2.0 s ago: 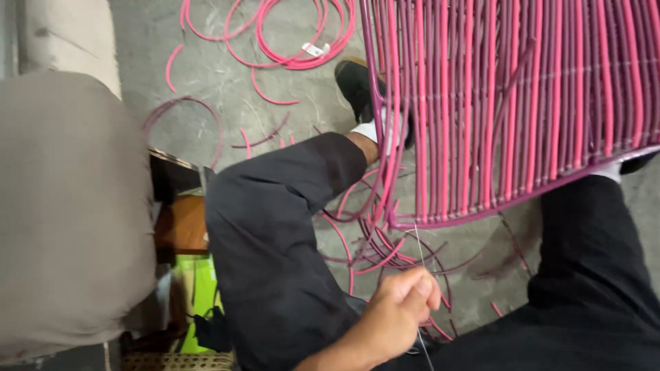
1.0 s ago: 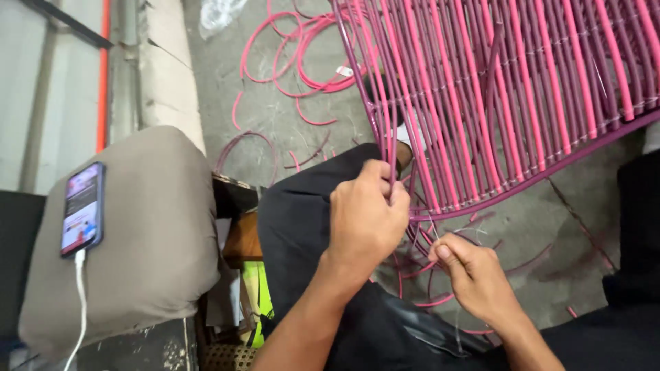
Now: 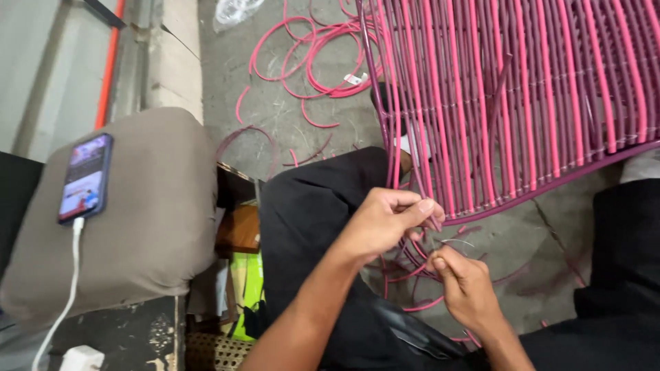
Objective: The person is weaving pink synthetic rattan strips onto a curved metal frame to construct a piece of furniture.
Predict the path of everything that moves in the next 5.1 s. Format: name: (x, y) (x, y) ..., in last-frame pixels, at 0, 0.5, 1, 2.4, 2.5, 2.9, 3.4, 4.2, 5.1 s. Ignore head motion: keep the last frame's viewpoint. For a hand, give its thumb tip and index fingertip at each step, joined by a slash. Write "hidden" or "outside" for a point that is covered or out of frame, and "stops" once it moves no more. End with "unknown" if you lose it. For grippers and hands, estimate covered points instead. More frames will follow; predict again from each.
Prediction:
purple metal chair frame woven with pink and purple strips: (510, 98) (500, 98) (493, 107) (468, 111) (465, 108) (483, 111) (489, 112) (496, 114) (490, 119)
thin clear nylon binding line: (437, 244) (434, 244) (431, 242) (409, 200) (404, 176) (418, 184) (415, 176) (485, 262) (464, 265)
left hand: (429, 201)/(439, 213) (411, 202)/(423, 204) (431, 195)/(427, 206) (410, 200)/(408, 181) (410, 200)/(411, 179) (395, 176)/(413, 164) (425, 184)/(430, 182) (426, 177)/(427, 176) (422, 206)/(422, 196)
right hand: (437, 259)/(433, 265) (436, 255)/(433, 264) (431, 257)/(428, 266) (420, 208)/(415, 198) (414, 187)/(409, 177) (412, 179)/(418, 179) (409, 173)/(409, 157) (439, 216)/(436, 215) (438, 235)/(437, 236)

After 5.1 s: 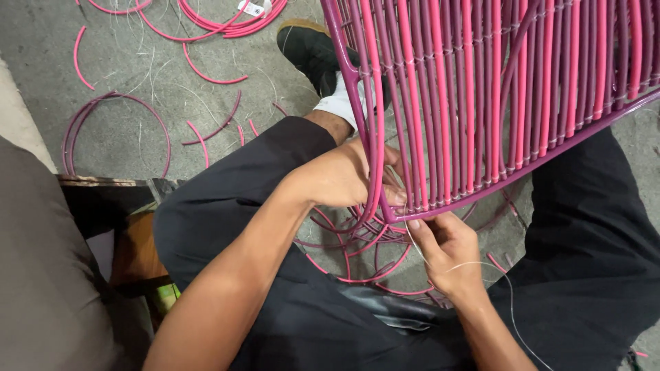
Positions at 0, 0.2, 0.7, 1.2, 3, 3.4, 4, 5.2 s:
purple metal chair frame woven with pink and purple strips: (490, 85) (489, 84) (487, 90) (498, 95) (549, 69) (549, 69) (549, 69) (506, 85)
thin clear nylon binding line: (454, 266) (444, 250) (451, 258) (453, 241) (445, 285) (435, 285) (421, 286) (430, 336)
left hand: (398, 206)/(394, 189) (399, 205)/(392, 184) (403, 203)/(412, 175) (400, 203)/(411, 193) (460, 307)/(468, 331) (457, 344)/(459, 360) (378, 239)/(356, 218) (407, 185)/(394, 181)
right hand: (412, 222)/(409, 221) (402, 206)/(398, 203) (436, 211)/(430, 204) (420, 211)/(420, 194) unknown

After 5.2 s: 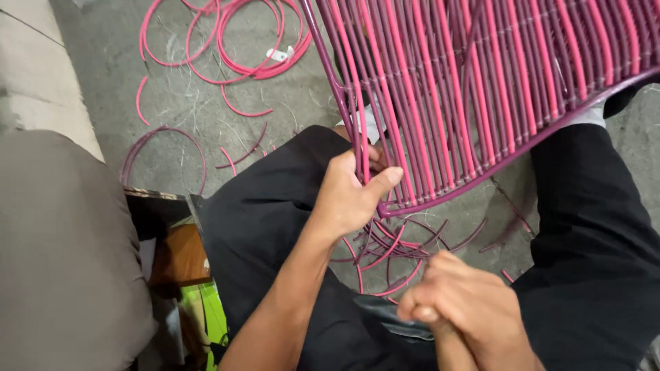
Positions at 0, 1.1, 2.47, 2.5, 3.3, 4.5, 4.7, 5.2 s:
purple metal chair frame woven with pink and purple strips: (474, 85) (458, 72) (465, 88) (465, 89) (465, 98) (470, 106) (468, 108) (463, 103)
thin clear nylon binding line: (407, 278) (390, 118) (438, 182) (439, 183) (448, 233) (438, 224) (449, 223) (447, 238)
left hand: (400, 173)/(389, 171) (401, 185)/(386, 177) (408, 188)/(394, 162) (408, 188)/(395, 162) (403, 180)/(414, 163) (406, 190)/(401, 183) stops
right hand: (403, 308)/(412, 311) (405, 71)/(392, 89) (450, 149)/(411, 145) (448, 148)/(412, 145) (401, 168)/(392, 163) (436, 189)/(426, 180) (450, 189)/(441, 180) (434, 201)/(426, 191)

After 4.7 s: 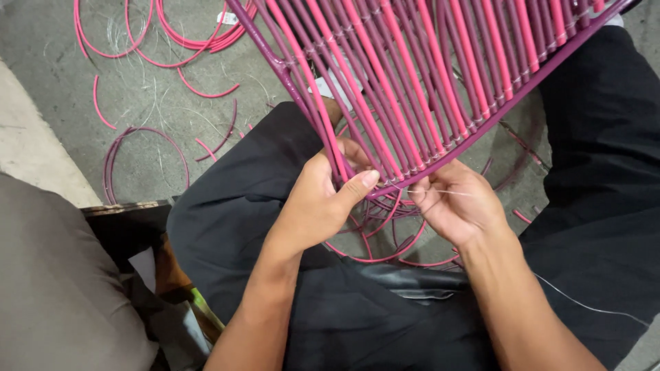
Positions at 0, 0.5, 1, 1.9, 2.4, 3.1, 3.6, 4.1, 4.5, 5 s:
purple metal chair frame woven with pink and purple strips: (418, 67) (410, 63) (425, 46) (416, 32) (416, 32) (416, 32) (434, 34) (449, 34) (453, 46) (433, 55)
thin clear nylon binding line: (438, 192) (436, 212) (394, 201) (427, 223) (402, 206) (411, 256) (395, 248) (401, 283) (394, 289) (342, 188)
left hand: (374, 177)/(369, 165) (373, 180)/(372, 163) (377, 183)/(370, 167) (410, 209)/(419, 223) (412, 221)/(419, 230) (417, 301)/(409, 305) (374, 194)/(337, 149) (392, 193)/(366, 156) (390, 198)/(377, 175) (393, 200)/(370, 189)
right hand: (432, 154)/(421, 145) (414, 175)/(403, 165) (414, 202)/(405, 203) (523, 334)/(507, 329) unknown

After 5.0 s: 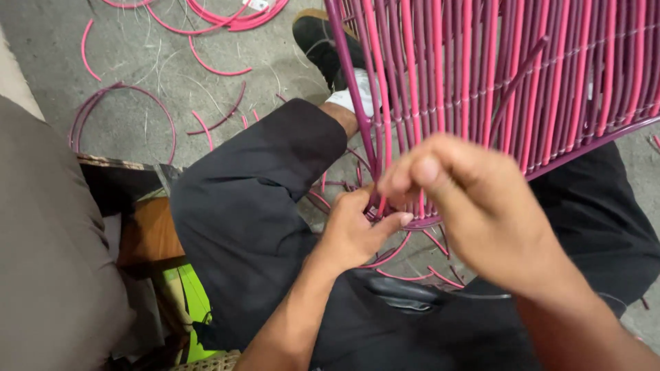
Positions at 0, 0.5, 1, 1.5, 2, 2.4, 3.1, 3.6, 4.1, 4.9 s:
purple metal chair frame woven with pink and purple strips: (485, 101) (486, 103) (488, 97) (480, 104) (469, 110) (476, 91) (513, 92) (476, 96) (479, 92) (448, 95)
thin clear nylon binding line: (390, 196) (382, 181) (397, 172) (381, 171) (399, 244) (436, 242) (467, 234) (443, 234) (445, 251) (411, 281)
left hand: (407, 220)/(386, 205) (381, 201)/(386, 174) (397, 199)/(400, 190) (406, 178)/(413, 164) (387, 178)/(397, 163) (372, 160)/(402, 187) (381, 161)/(412, 189) (380, 173)/(408, 199) (371, 185)/(400, 199) (386, 194)/(400, 202)
right hand: (413, 171)/(396, 193) (414, 155)/(392, 166) (412, 141)/(389, 161) (508, 218)/(465, 235) (424, 227)/(420, 218) (475, 215)/(474, 212) (539, 199)/(504, 183) (479, 224)/(462, 213) (500, 205)/(504, 185) (437, 212)/(435, 200)

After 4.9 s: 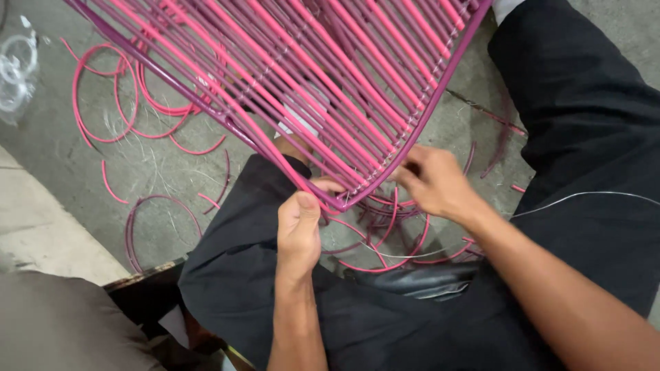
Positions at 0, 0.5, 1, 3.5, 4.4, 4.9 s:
purple metal chair frame woven with pink and purple strips: (304, 82) (306, 81) (311, 81) (253, 113) (285, 97) (307, 84)
thin clear nylon binding line: (392, 255) (397, 178) (397, 178) (320, 231) (348, 217) (359, 221)
left hand: (305, 197)/(336, 192) (313, 197)/(337, 189) (310, 192)/(338, 185) (353, 330)/(331, 296) (278, 226)/(287, 232) (308, 204)/(333, 216)
right hand: (396, 174)/(392, 163) (408, 133)/(398, 125) (407, 140)/(389, 128) (360, 227)/(354, 233) (371, 231)/(361, 239) (375, 232)/(361, 239)

